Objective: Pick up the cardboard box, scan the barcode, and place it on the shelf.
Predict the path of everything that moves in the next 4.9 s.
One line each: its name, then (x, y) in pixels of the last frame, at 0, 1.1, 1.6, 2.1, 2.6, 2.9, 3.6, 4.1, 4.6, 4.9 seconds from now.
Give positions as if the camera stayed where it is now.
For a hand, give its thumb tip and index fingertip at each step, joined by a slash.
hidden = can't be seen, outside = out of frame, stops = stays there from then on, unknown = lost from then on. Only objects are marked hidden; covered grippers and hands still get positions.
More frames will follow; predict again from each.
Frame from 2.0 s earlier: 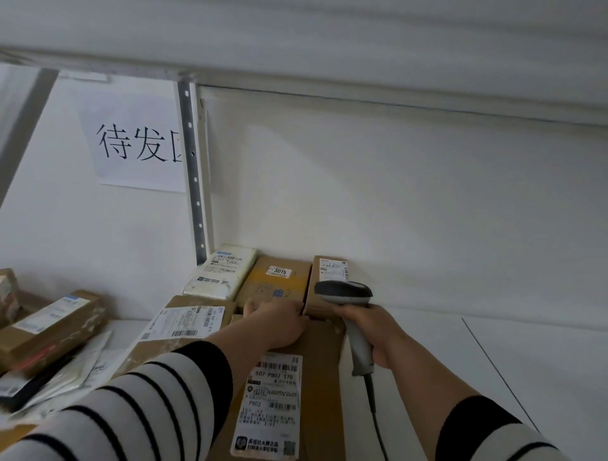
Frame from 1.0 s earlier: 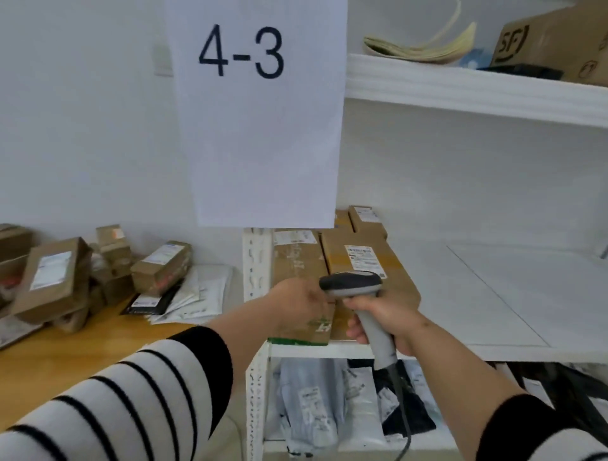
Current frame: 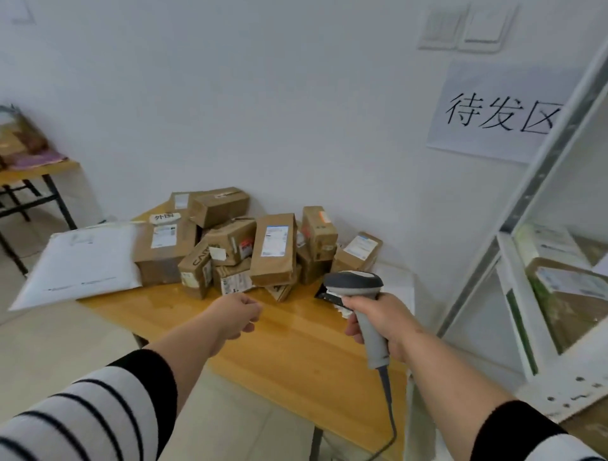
grey corded barcode scanner: (362, 304) (295, 256) (299, 242) (300, 223) (314, 224) (327, 228) (352, 235) (383, 254) (441, 309) outside
cardboard box with blue-edged label: (274, 249) (273, 243) (275, 223) (265, 214) (283, 219) (291, 220) (305, 226) (332, 234) (370, 254) (492, 329)
left hand: (261, 302)/(261, 306) (266, 256)/(260, 258) (264, 239)/(254, 241) (253, 241)/(252, 232) (271, 254)/(262, 234) (279, 255)/(271, 234) (293, 265)/(285, 240) (312, 274)/(311, 252) (346, 315)/(365, 286) (461, 418)/(462, 362)
right hand: (340, 299)/(346, 310) (284, 248)/(289, 254) (286, 240)/(290, 241) (286, 223)/(287, 223) (300, 222)/(299, 225) (311, 225)/(312, 230) (336, 234)/(337, 238) (364, 246)/(368, 247) (413, 295)/(421, 288) (598, 427)/(588, 396)

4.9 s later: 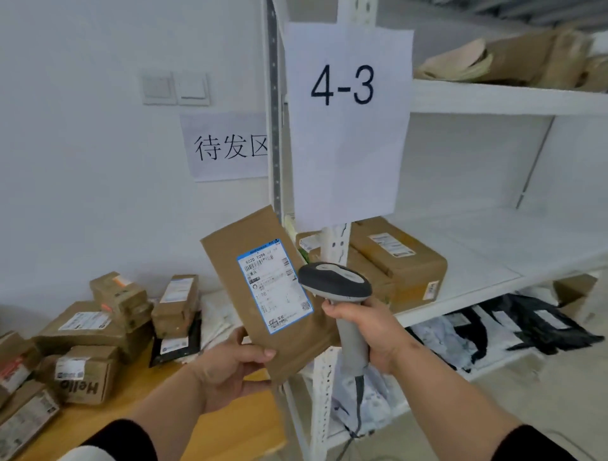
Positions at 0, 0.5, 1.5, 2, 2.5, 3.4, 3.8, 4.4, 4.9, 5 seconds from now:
grey corded barcode scanner: (343, 306) (528, 334) (504, 233) (439, 226) (411, 226) (452, 235) (433, 279) (299, 346) (121, 358) (88, 356)
cardboard box with blue-edged label: (270, 293) (430, 316) (467, 224) (422, 226) (396, 223) (415, 221) (415, 221) hidden hidden hidden
left hand: (276, 362)/(272, 327) (471, 402)/(435, 368) (466, 231)/(454, 233) (419, 230)/(413, 232) (400, 225)/(394, 221) (417, 252)/(412, 249) (383, 306)/(381, 313) (239, 400)/(233, 405) outside outside
right hand: (322, 310)/(321, 298) (507, 339)/(494, 328) (491, 231)/(490, 232) (431, 225)/(428, 229) (405, 225)/(404, 229) (440, 239)/(440, 240) (425, 290)/(422, 289) (286, 358)/(287, 359) (89, 370)/(102, 371) (51, 366)/(67, 369)

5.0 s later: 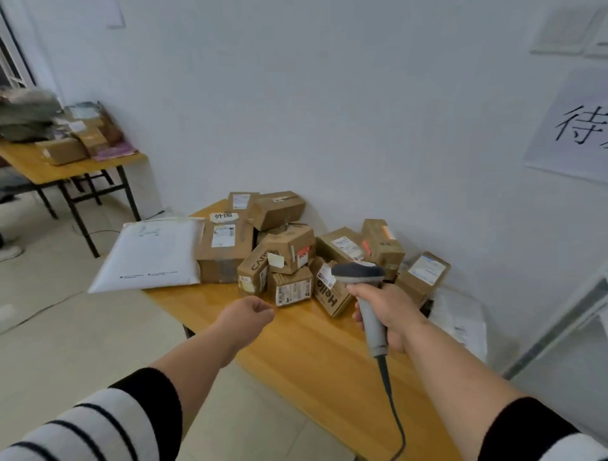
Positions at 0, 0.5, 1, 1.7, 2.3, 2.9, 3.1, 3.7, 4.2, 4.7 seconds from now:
grey corded barcode scanner: (366, 297) (304, 216) (294, 203) (299, 202) (331, 190) (353, 201) (356, 203) (375, 202) (387, 207) (332, 196)
long cardboard box with torn label patch: (275, 209) (275, 209) (275, 206) (278, 208) (306, 189) (331, 206) (339, 206) (349, 203) (335, 202) (325, 205)
left hand: (273, 308)/(271, 307) (242, 231)/(232, 228) (266, 201)/(248, 183) (268, 199)/(260, 186) (262, 178)/(279, 192) (296, 219)/(288, 171) (294, 223)/(293, 168) (307, 181)/(309, 177) (304, 204)/(297, 161) (294, 211)/(289, 163)
right hand: (344, 287)/(348, 294) (292, 206)/(294, 217) (284, 195)/(287, 202) (292, 195)/(294, 200) (322, 179)/(327, 186) (348, 182)/(353, 197) (348, 182)/(361, 196) (349, 199)/(368, 196) (368, 199)/(380, 201) (319, 192)/(322, 202)

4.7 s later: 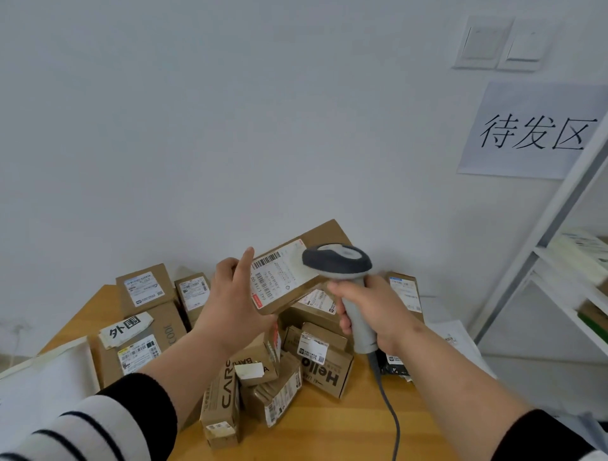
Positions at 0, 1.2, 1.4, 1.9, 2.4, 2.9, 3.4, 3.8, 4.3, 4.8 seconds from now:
grey corded barcode scanner: (346, 283) (342, 296) (351, 298) (377, 308) (436, 336) outside hidden hidden outside outside
long cardboard box with torn label patch: (290, 269) (289, 281) (296, 282) (318, 289) (378, 337) outside hidden outside outside outside
left hand: (282, 312)/(248, 244) (278, 318)/(246, 249) (282, 319)/(251, 251) (299, 324)/(269, 253) (344, 354)/(323, 271) outside/(584, 378) outside outside outside outside
right hand: (326, 284)/(331, 295) (321, 299)/(334, 318) (330, 300)/(343, 321) (353, 309)/(367, 328) (421, 359)/(428, 358) outside unknown

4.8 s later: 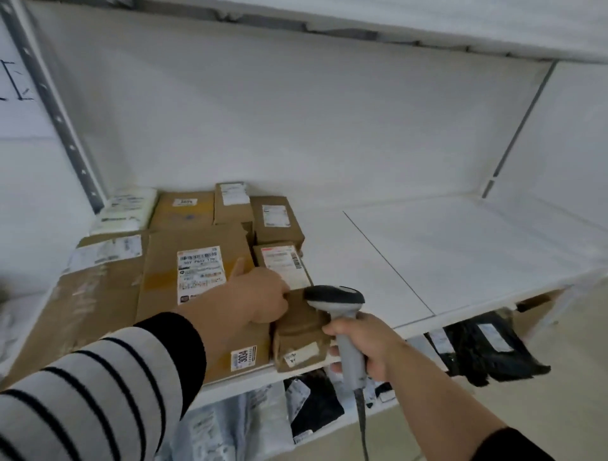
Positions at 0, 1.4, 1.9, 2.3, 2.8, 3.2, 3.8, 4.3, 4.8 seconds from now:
grey corded barcode scanner: (342, 323) outside outside outside outside outside outside outside outside
long cardboard box with torn label patch: (293, 302) (262, 335) stops
left hand: (285, 298)/(289, 285) outside outside unknown
right hand: (322, 333)/(326, 328) outside outside outside outside outside outside outside outside

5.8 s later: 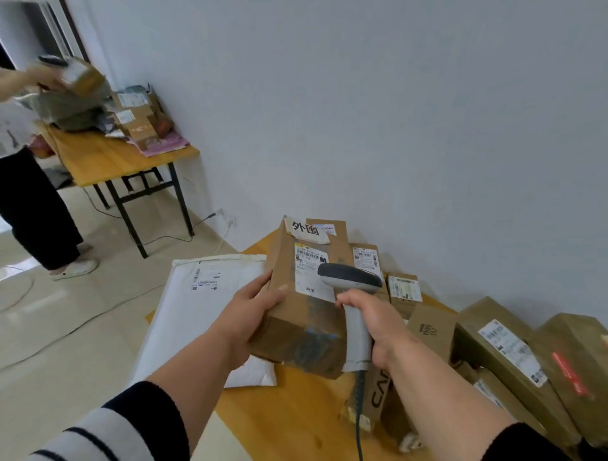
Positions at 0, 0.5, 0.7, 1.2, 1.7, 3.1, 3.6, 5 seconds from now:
grey corded barcode scanner: (353, 303) (444, 366) (533, 460) hidden hidden hidden hidden hidden
wide cardboard box with Chinese-character sticker: (304, 297) (352, 310) (399, 363) outside hidden hidden hidden hidden
left hand: (289, 285)/(280, 268) (336, 384)/(311, 301) outside/(353, 355) unknown
right hand: (333, 301)/(333, 305) (415, 360)/(405, 341) (495, 453)/(475, 410) unknown

